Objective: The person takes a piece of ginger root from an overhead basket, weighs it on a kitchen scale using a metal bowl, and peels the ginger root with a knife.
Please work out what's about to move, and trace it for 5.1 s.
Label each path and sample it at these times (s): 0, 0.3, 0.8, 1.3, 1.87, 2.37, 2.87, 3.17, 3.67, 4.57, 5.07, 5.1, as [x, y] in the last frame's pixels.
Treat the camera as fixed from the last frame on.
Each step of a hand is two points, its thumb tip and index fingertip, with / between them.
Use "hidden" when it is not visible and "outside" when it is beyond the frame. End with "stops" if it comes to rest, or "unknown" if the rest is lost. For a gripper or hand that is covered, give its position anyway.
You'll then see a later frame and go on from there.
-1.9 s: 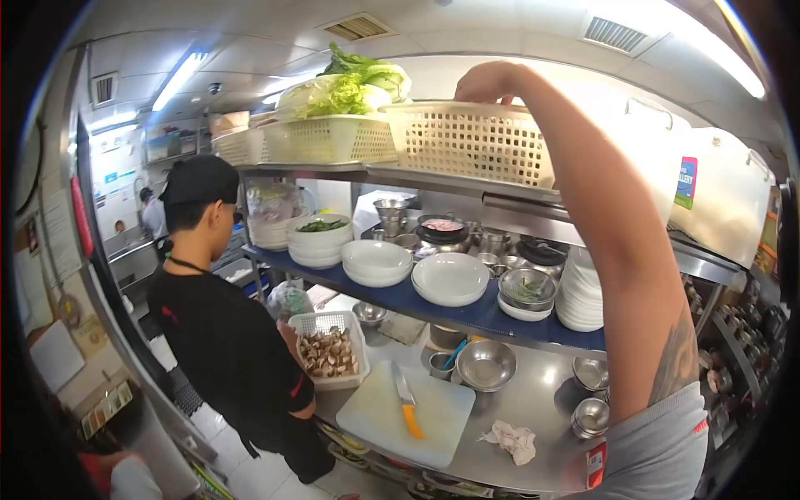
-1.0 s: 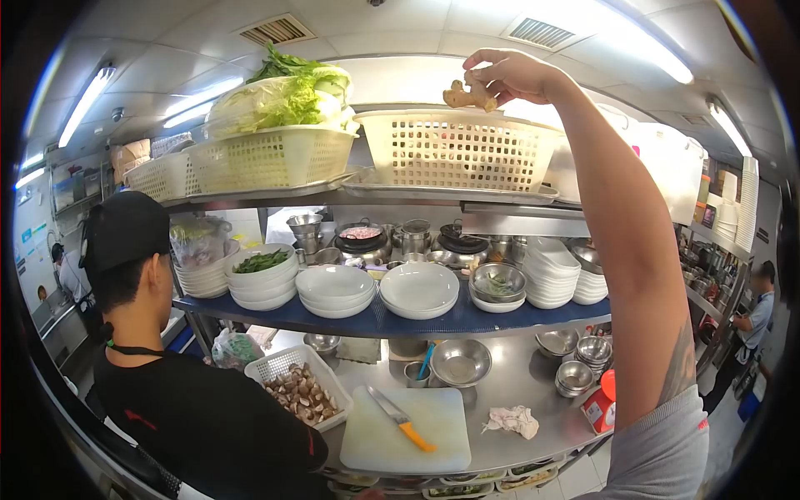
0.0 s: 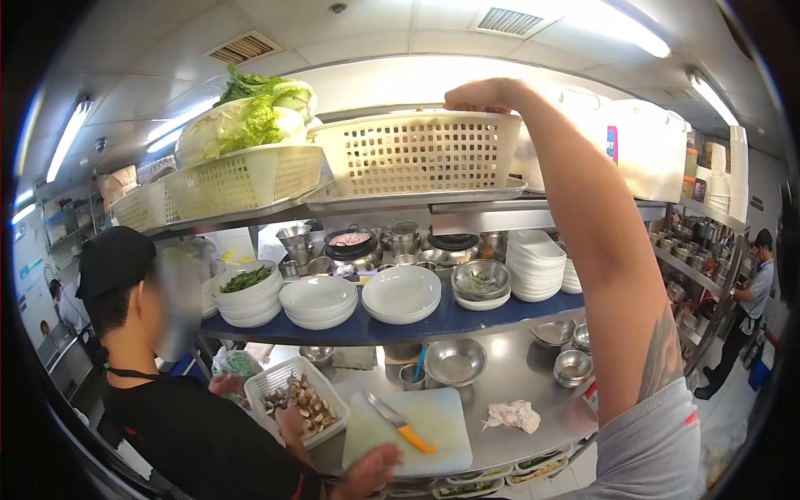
knobby ginger root: hidden hidden hidden [371, 84] hidden hidden [511, 415] [511, 416] [522, 429] [508, 442] [520, 447] [520, 447]
ginger chunk: hidden hidden hidden hidden hidden hidden hidden hidden hidden [554, 426] [554, 407] [554, 407]
left hand: [385, 466]/[393, 447] [366, 76]/[363, 76] [381, 135]/[366, 137] [370, 58]/[374, 72] [354, 60]/[368, 65] [429, 97]/[408, 74] [527, 410]/[522, 405] [534, 408]/[528, 402] [547, 416]/[539, 414] [523, 417]/[521, 423] [535, 415]/[533, 428] [534, 416]/[532, 429]
right hand: [449, 104]/[456, 115] [450, 109]/[451, 118] [444, 106]/[446, 114] [427, 99]/[443, 106] [371, 98]/[371, 62] [609, 128]/[626, 98] [540, 392]/[523, 397] [537, 394]/[528, 400] [542, 399]/[539, 412] [547, 414]/[542, 427] [542, 417]/[542, 435] [542, 418]/[542, 435]

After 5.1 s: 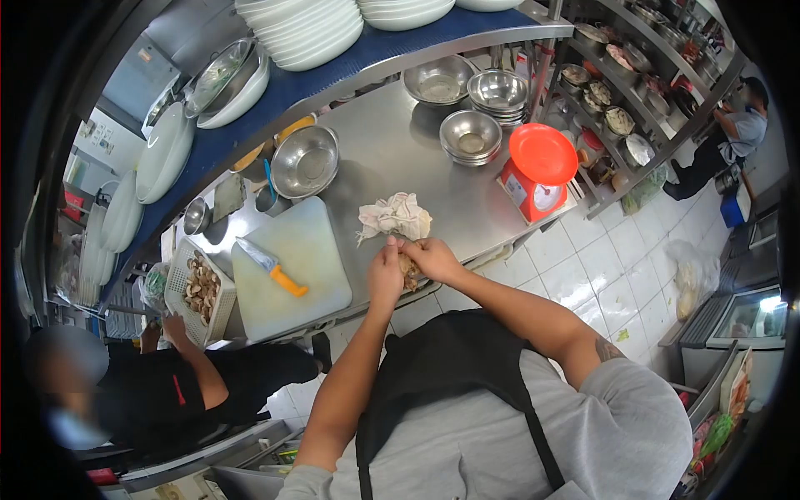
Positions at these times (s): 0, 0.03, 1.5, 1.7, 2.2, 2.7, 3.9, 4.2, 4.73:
knobby ginger root: [408, 266] [408, 266] [539, 150] [530, 148] [520, 151] [514, 155] [540, 132] [541, 84] [541, 114]
shiny metal bowl: [498, 90] [498, 90] [498, 90] [498, 90] [498, 90] [498, 90] [474, 68] [522, 122] [538, 147]
left hand: [390, 239]/[401, 252] [391, 239]/[402, 252] [556, 166]/[550, 154] [547, 158]/[542, 156] [546, 158]/[536, 156] [483, 100]/[468, 103] [463, 51]/[454, 44] [494, 120]/[489, 114] [515, 142]/[509, 146]
right hand: [400, 243]/[415, 264] [401, 243]/[415, 264] [548, 278]/[541, 298] [566, 309]/[556, 326] [576, 326]/[564, 338] [568, 298]/[565, 305] [573, 144]/[569, 128] [579, 110]/[576, 93] [568, 140]/[563, 133]

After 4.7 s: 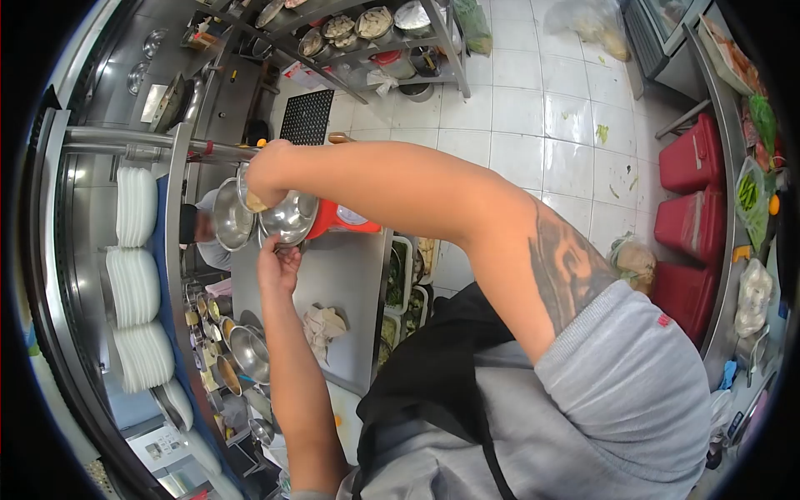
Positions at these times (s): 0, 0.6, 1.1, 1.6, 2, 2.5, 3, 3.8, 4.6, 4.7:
knobby ginger root: [255, 200] [281, 204] [305, 207] [305, 207] [305, 207] [304, 200] [255, 211] [316, 379] [332, 437] [327, 444]
left hand: [276, 233]/[279, 240] [271, 236]/[278, 241] [277, 241]/[282, 242] [244, 244]/[245, 246] [284, 197]/[272, 187] [310, 210]/[296, 192] [277, 216]/[242, 193] [304, 372]/[323, 368] [318, 433]/[325, 425] [315, 439]/[319, 432]
right hand: [278, 196]/[277, 188] [288, 210]/[287, 204] [273, 194]/[268, 190] [265, 156]/[268, 144] [296, 159]/[288, 138] [327, 148]/[331, 139] [282, 204]/[288, 197] [318, 382]/[329, 376] unknown

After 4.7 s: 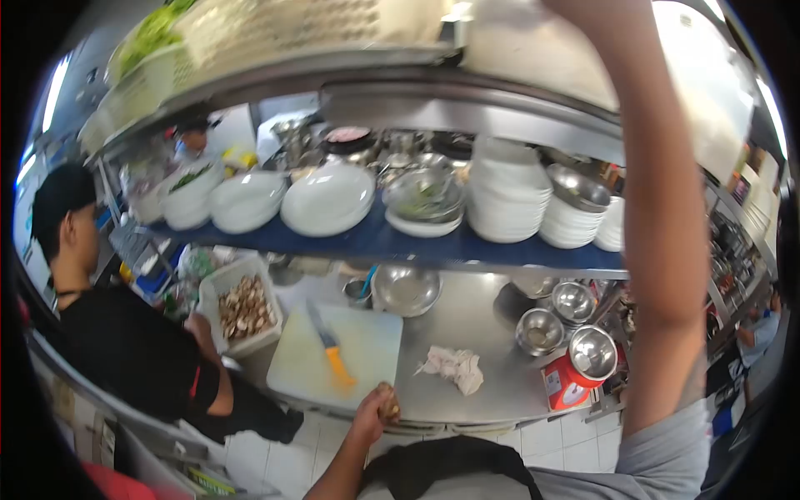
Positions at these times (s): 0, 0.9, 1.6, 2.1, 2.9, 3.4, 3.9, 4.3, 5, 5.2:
knobby ginger root: [389, 407] [299, 407] [464, 409] [627, 409] [665, 370] [675, 359] [674, 366] [667, 385] [695, 369] [696, 370]
orange-handled knife: [330, 346] [325, 335] [562, 428] [638, 443] [661, 386] [672, 372] [670, 367] [678, 360] [676, 366] [675, 367]
left hand: [385, 390]/[392, 393] [294, 403]/[301, 396] [463, 402]/[469, 399] [628, 407]/[627, 395] [667, 354]/[662, 363] [675, 337]/[669, 352] [671, 341]/[667, 358] [664, 365]/[660, 373] [694, 354]/[691, 360] [694, 357]/[692, 363]
right hand: [479, 23]/[477, 4] [329, 368]/[332, 353] [578, 455]/[562, 453] [641, 474]/[631, 471] [672, 411]/[680, 395] [689, 389]/[692, 375] [691, 381]/[691, 370] [695, 371]/[691, 373] [698, 377]/[694, 379] [697, 379]/[693, 381]

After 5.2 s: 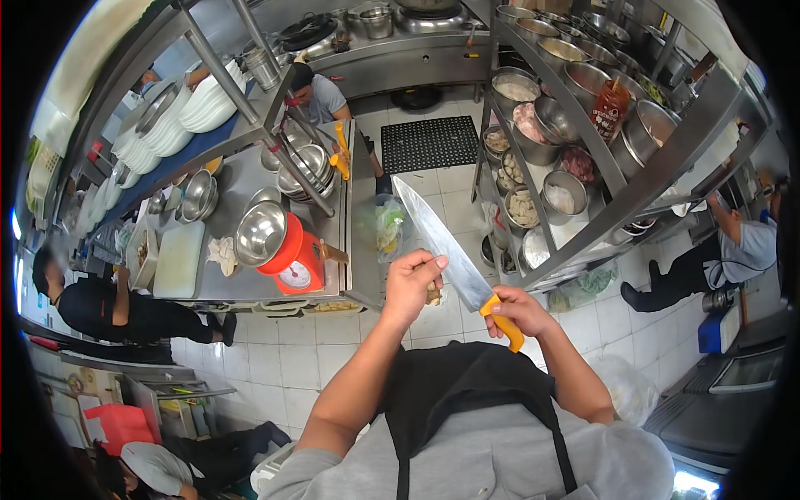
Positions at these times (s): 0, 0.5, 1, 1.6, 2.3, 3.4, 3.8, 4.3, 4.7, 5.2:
knobby ginger root: [432, 292] [428, 298] [420, 297] [427, 275] [420, 274] [362, 185] [356, 173] [357, 168] [350, 180] [355, 159]
orange-handled knife: [458, 265] [453, 269] [463, 277] [475, 284] [432, 227] [341, 175] [359, 150] [332, 162] [350, 170] [336, 160]
left hand: [444, 260]/[441, 272] [441, 269]/[440, 281] [432, 267]/[436, 259] [449, 254]/[452, 243] [412, 261]/[420, 255] [352, 175]/[359, 174] [342, 164]/[349, 164] [346, 169]/[346, 168] [337, 167]/[342, 169] [351, 166]/[340, 160]
right hand: [492, 307]/[485, 308] [473, 303]/[477, 310] [488, 313]/[492, 321] [510, 320]/[511, 332] [467, 264]/[464, 236] [375, 181]/[376, 158] [388, 159]/[389, 148] [371, 158]/[364, 143] [386, 167]/[383, 155] [377, 153]/[370, 141]

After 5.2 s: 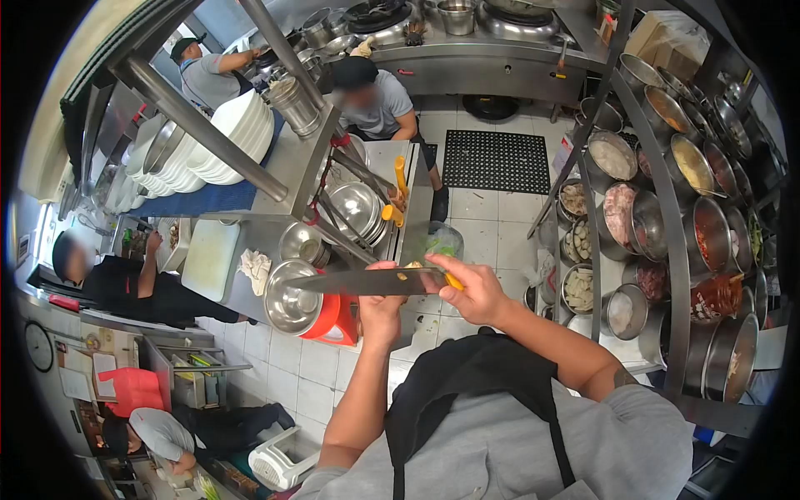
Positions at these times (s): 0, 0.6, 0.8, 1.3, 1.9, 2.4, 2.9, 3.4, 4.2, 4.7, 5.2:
knobby ginger root: [410, 270] [398, 273] [393, 288] [396, 283] [390, 295] [402, 281] [407, 272] [418, 273] [423, 291] [416, 305] [394, 288]
orange-handled knife: [385, 282] [377, 283] [377, 282] [367, 285] [414, 259] [460, 231] [463, 228] [378, 296] [391, 296] [403, 305] [435, 260]
left hand: [404, 282]/[391, 265] [404, 282]/[388, 269] [402, 287]/[388, 274] [405, 285]/[386, 276] [400, 292]/[380, 284] [385, 278]/[387, 264] [400, 279]/[397, 266] [398, 272]/[416, 259] [408, 282]/[414, 264] [402, 296]/[414, 284] [379, 291]/[389, 277]
right hand: [439, 292]/[433, 255] [436, 293]/[436, 255] [432, 292]/[433, 253] [423, 297]/[426, 256] [434, 275]/[440, 248] [481, 244]/[432, 268] [483, 244]/[439, 264] [430, 307]/[434, 261] [435, 306]/[439, 263] [440, 305]/[442, 273] [448, 272]/[447, 258]

